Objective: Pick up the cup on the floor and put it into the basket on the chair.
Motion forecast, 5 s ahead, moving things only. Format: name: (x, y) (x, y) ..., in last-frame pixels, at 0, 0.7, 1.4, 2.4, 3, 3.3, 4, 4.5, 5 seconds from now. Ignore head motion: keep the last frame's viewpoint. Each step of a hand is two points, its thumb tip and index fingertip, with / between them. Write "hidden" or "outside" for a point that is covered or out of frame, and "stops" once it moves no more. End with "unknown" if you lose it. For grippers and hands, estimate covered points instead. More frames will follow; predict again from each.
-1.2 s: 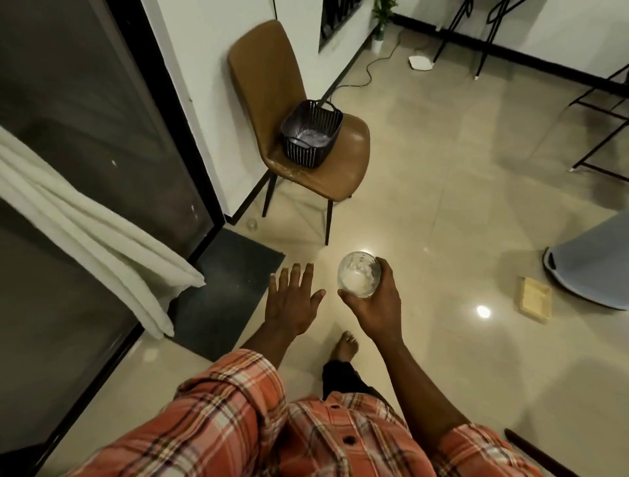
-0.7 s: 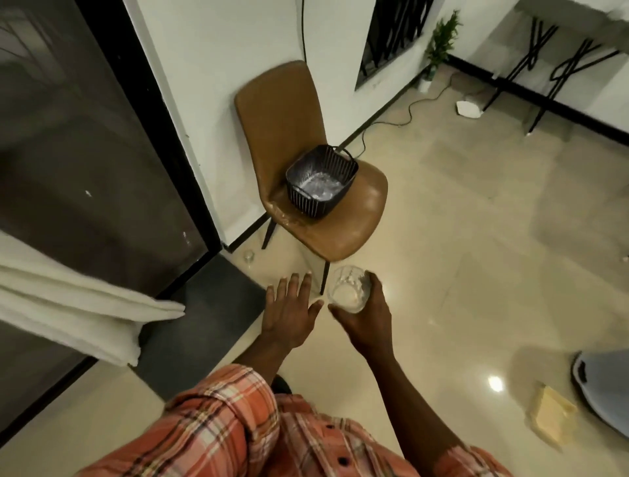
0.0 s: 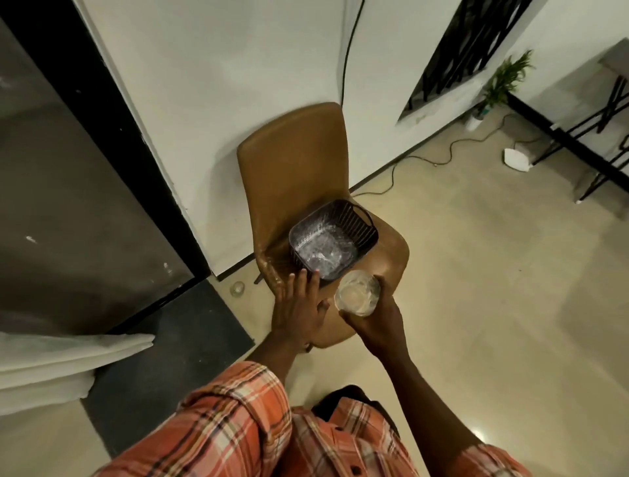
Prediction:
clear wide cup: (357, 293) (329, 244) (309, 249) (315, 252) stops
small clear glass cup: (237, 289) (237, 289) (237, 289) (237, 289) (237, 289) (237, 289) (237, 289) (237, 289) (230, 305)
left hand: (329, 296)/(315, 266) (311, 265)/(287, 250) (307, 271)/(286, 263) (288, 312)/(265, 303) (218, 376)/(192, 368) (216, 347)/(193, 336) (217, 321)/(204, 309) (218, 320)/(206, 310) (216, 322)/(201, 316)
right hand: (338, 313)/(370, 276) (328, 263)/(333, 230) (312, 260)/(312, 234) (316, 284)/(322, 260) (242, 341)/(243, 307) (232, 324)/(236, 295) (234, 310)/(244, 286) (229, 300)/(241, 281) (223, 312)/(229, 299)

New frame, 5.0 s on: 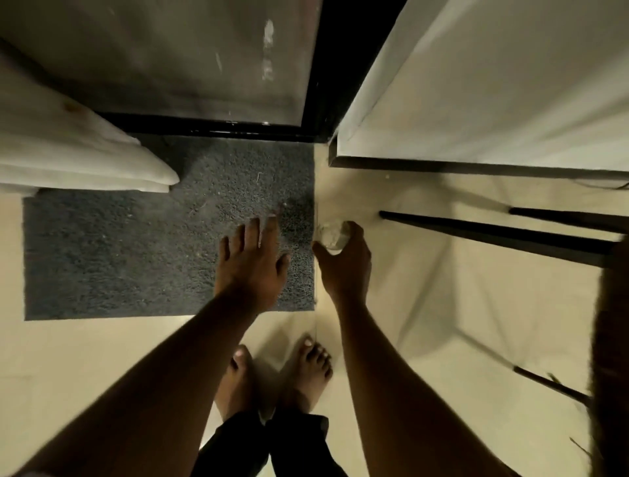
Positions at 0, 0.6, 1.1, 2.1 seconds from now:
small clear glass cup: (332, 236) hidden hidden outside

